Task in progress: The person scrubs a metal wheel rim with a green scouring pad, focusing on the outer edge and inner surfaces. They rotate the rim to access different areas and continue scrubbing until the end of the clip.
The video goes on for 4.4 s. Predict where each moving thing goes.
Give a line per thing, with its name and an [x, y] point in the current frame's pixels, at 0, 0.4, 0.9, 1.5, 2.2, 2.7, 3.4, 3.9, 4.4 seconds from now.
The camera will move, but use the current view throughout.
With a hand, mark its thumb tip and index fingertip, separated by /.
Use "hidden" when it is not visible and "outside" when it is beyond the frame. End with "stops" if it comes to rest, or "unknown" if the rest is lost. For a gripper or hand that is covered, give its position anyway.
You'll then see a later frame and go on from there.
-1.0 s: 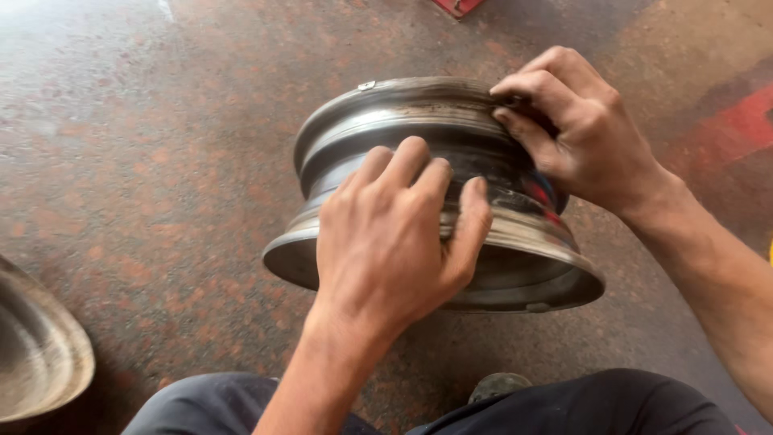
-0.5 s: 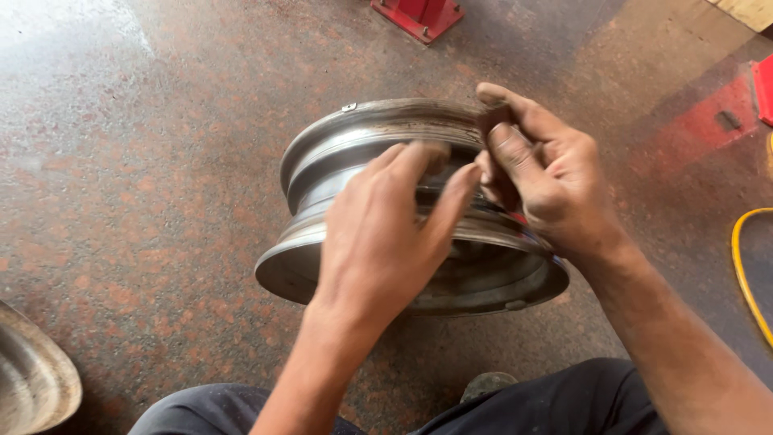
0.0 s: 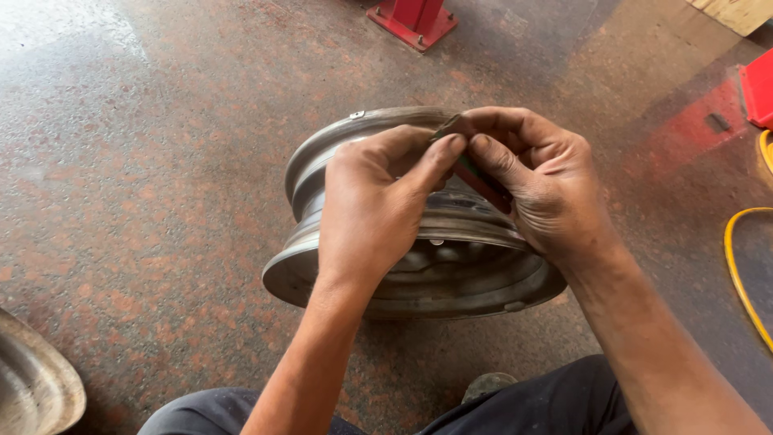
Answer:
steel wheel rim: [420, 215] [420, 215] [420, 215] [420, 215] [420, 215] [420, 215] [384, 201] [418, 203] [417, 202]
green and maroon abrasive pad: [471, 163] [457, 158] [439, 160] [419, 151] [444, 176] [447, 155] [475, 122] [499, 122] [523, 145]
left hand: [457, 143]/[458, 133] [436, 137]/[443, 132] [407, 140]/[424, 130] [424, 169]/[422, 146] [399, 170]/[424, 151] [419, 172]/[415, 140] [467, 161]/[423, 140] [472, 249]/[427, 193] [475, 252]/[433, 211]
right hand: [482, 144]/[470, 125] [466, 181]/[465, 141] [458, 179]/[451, 158] [454, 155]/[447, 137] [482, 160]/[449, 150] [447, 163]/[447, 126] [473, 126]/[469, 120] [477, 133]/[481, 118] [479, 142]/[490, 137]

